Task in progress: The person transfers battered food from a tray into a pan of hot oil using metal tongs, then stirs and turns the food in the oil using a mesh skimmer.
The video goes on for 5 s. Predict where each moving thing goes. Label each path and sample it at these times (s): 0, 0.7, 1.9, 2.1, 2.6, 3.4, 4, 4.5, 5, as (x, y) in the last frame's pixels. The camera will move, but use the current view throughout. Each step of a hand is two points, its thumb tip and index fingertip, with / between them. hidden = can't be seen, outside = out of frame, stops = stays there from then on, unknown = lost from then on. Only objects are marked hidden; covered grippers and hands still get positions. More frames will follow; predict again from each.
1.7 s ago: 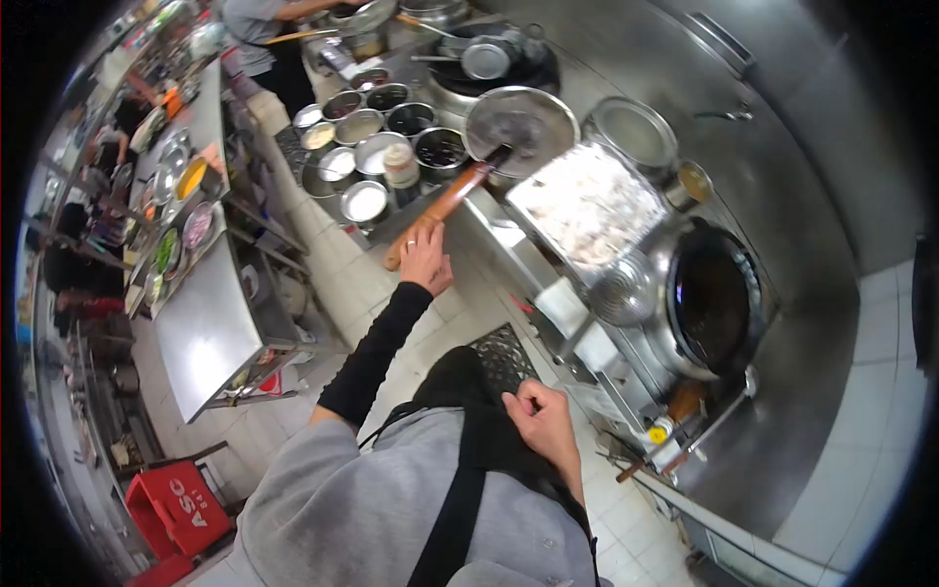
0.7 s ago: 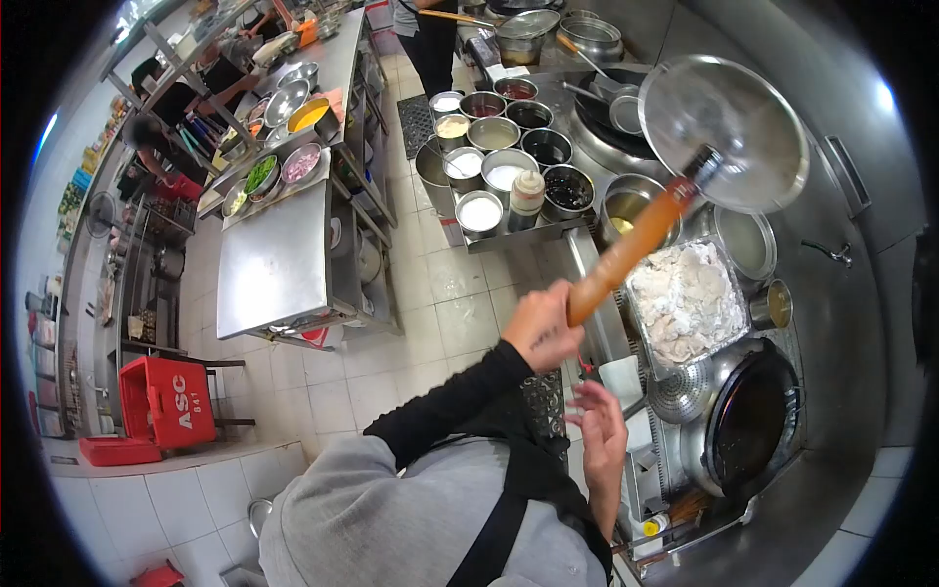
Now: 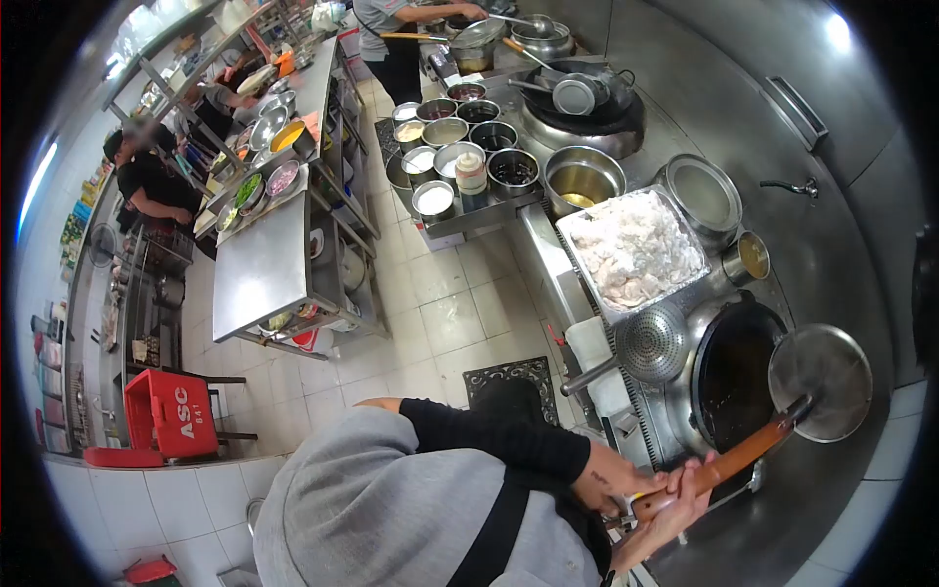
mesh skimmer with wooden handle: (792, 414) (785, 455) (764, 460) (755, 452) (753, 418) (774, 404) (772, 454) (755, 444) (757, 406)
left hand: (607, 510)/(663, 486) (616, 508)/(643, 497) (613, 516)/(642, 504) (611, 515)/(640, 503) (608, 514)/(636, 502) (608, 509)/(636, 496) (611, 508)/(637, 496) (610, 508)/(635, 498) (606, 499)/(628, 493)
right hand: (691, 467)/(715, 453) (711, 513)/(716, 506) (704, 519)/(707, 515) (696, 522)/(701, 514) (701, 495)/(705, 487) (726, 460)/(727, 457) (714, 509)/(715, 507) (696, 517)/(698, 513) (702, 485)/(706, 477)

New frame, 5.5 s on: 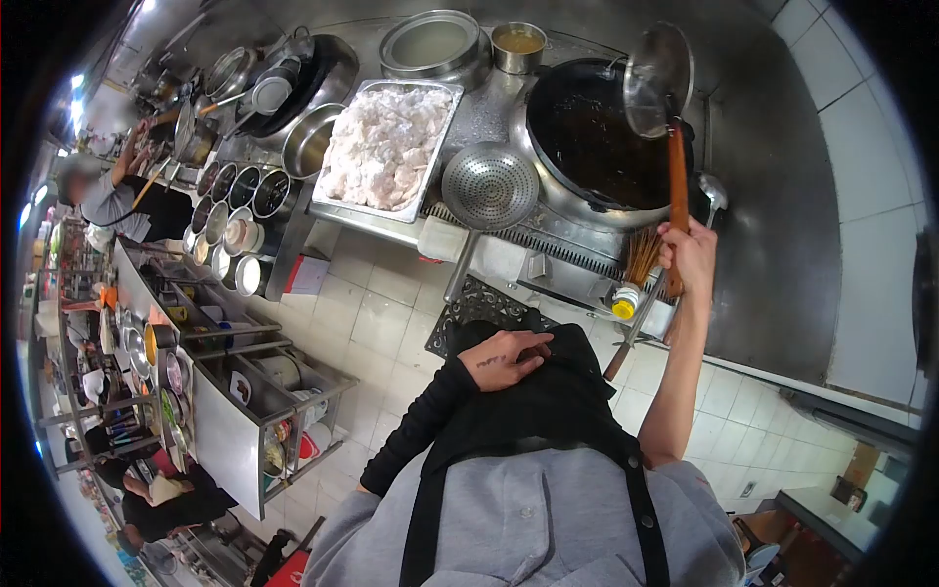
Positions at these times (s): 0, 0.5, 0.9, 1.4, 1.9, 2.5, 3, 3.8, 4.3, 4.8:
mesh skimmer with wooden handle: (672, 117) (696, 171) (626, 145) (357, 77) (280, 158) (300, 170) (309, 172) stops
metal tongs: hidden hidden hidden hidden hidden hidden hidden hidden (649, 406) (521, 354)
left hand: (540, 361)/(554, 336) (547, 364)/(564, 341) (545, 328)/(555, 325) (322, 281)/(326, 270) (282, 277)/(283, 272) (277, 305)/(291, 292) (484, 382)/(499, 369) (505, 429)/(512, 407) (557, 406)/(564, 391) (519, 358)/(586, 363)
right hand: (668, 233)/(666, 227) (683, 272)/(673, 256) (565, 272)/(561, 262) (356, 271)/(353, 236) (366, 317)/(365, 299) (448, 358)/(452, 346) (577, 428)/(572, 433) (643, 338)/(644, 343) (670, 415)/(667, 421) (550, 442)/(549, 425)

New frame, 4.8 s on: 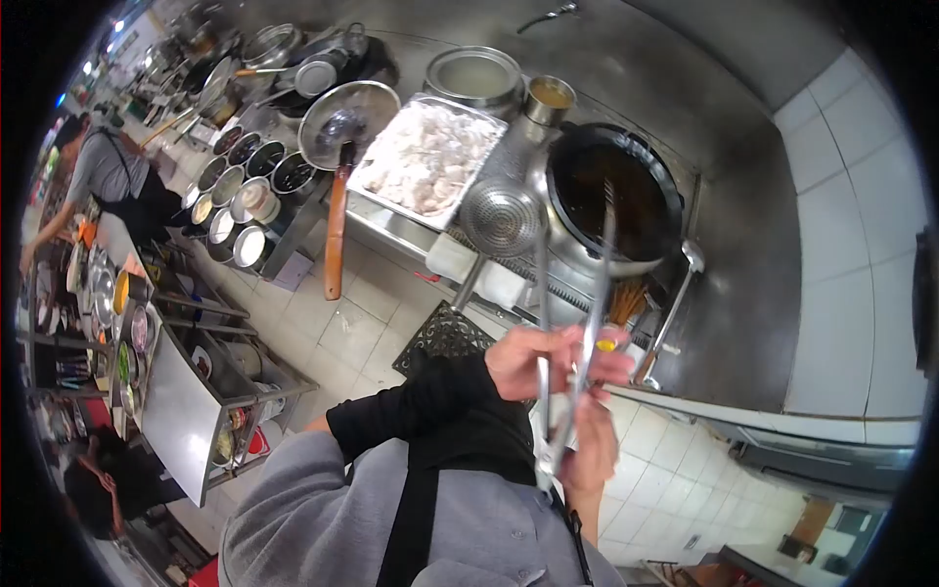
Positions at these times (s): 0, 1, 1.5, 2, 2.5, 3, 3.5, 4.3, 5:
metal tongs: (569, 335) (409, 183) (493, 160) (626, 196) (659, 209) (670, 241) (642, 220) (590, 184) (482, 169)
battered food piece: hidden hidden (447, 97) (585, 160) (624, 178) (639, 204) (599, 187) (611, 178) (611, 178)
left hand: (578, 330)/(619, 345) (390, 299)/(409, 274) (447, 299)/(464, 278) (523, 305)/(533, 286) (528, 314)/(535, 295) (537, 323)/(544, 305) (545, 324)/(550, 308) (540, 317)/(545, 299) (529, 315)/(535, 294)
right hand: (576, 419)/(585, 397) (448, 244)/(466, 221) (533, 233)/(551, 219) (652, 249)/(658, 250) (676, 246)/(682, 253) (687, 286)/(693, 289) (662, 262)/(669, 265) (621, 245)/(632, 243) (538, 208)/(553, 198)

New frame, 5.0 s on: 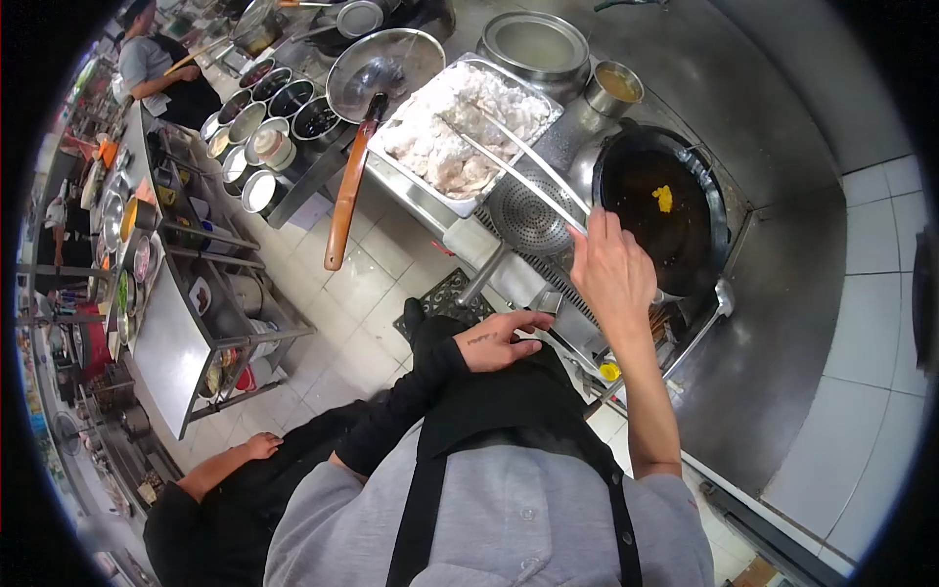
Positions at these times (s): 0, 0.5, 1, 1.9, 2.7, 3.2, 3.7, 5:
metal tongs: (522, 169) (599, 192) (674, 273) (552, 151) (692, 223) (549, 192) (555, 164) (678, 283)
battered food piece: hidden (521, 104) (640, 221) stops
battered food piece: hidden hidden hidden (477, 89) (654, 186) stops
battered food piece: hidden hidden hidden hidden hidden hidden (488, 100) (652, 241)
left hand: (538, 346)/(550, 320) (534, 338)/(547, 315) (539, 340)/(553, 319) (526, 347)/(540, 324) (534, 355)/(548, 333) (517, 346)/(530, 323) (515, 350)/(526, 327) (522, 344)/(536, 323)
right hand: (579, 233)/(600, 225) (643, 269)/(661, 262) (687, 325)/(695, 336) (598, 215)/(617, 221) (697, 275)/(706, 288) (597, 262)/(621, 260) (607, 227)/(624, 236) (688, 335)/(697, 345)

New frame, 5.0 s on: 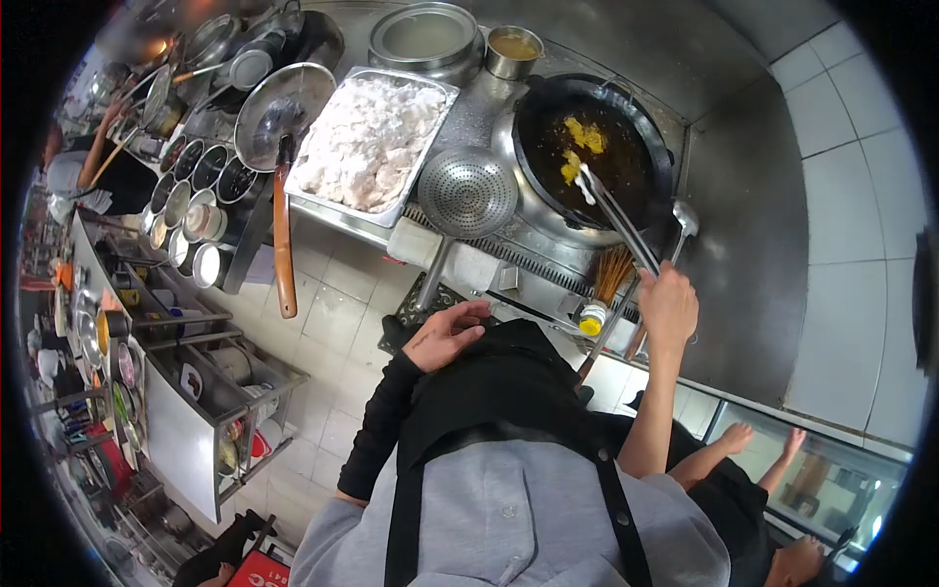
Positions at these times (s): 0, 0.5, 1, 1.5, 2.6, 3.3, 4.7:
metal tongs: (621, 220) (557, 190) (403, 152) (446, 150) (666, 201) (413, 158) (422, 150)
battered food piece: hidden hidden hidden (368, 103) (611, 183) stops
left hand: (481, 331)/(490, 305) (488, 337)/(498, 311) (483, 340)/(490, 312) (489, 338)/(496, 312) (486, 339)/(492, 312) (480, 345)/(487, 320) (467, 325)/(471, 298)
right hand: (648, 270)/(662, 276) (605, 255)/(621, 252) (464, 193)/(486, 188) (518, 206)/(540, 208) (678, 258)/(692, 266) (489, 209)/(512, 201) (497, 195)/(517, 191)

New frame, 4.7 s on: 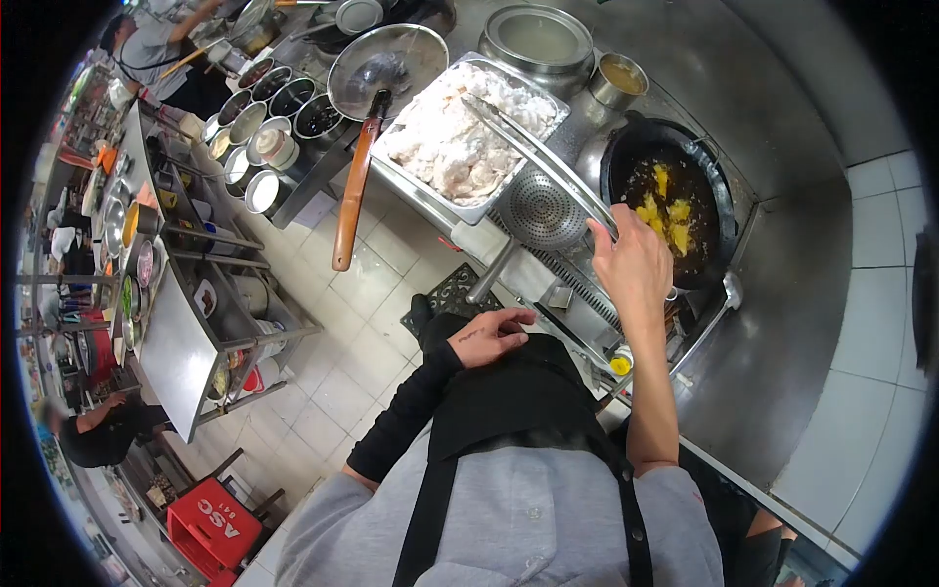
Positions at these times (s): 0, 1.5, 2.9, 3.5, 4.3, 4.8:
metal tongs: (543, 158) (705, 220) (575, 195) (550, 211) (582, 224) (677, 230)
battered food piece: (472, 107) (672, 171) hidden hidden hidden hidden
battered food piece: hidden hidden hidden hidden (516, 128) (638, 187)
left hand: (523, 334)/(531, 309) (441, 234)/(427, 213) (493, 305)/(489, 289) (467, 264)/(461, 249) (460, 250)/(459, 225) (470, 264)/(467, 242)
right hand: (599, 226)/(618, 228) (719, 270)/(728, 278) (569, 252)/(584, 258) (584, 288)/(608, 276) (619, 315)/(636, 305) (680, 285)/(688, 297)

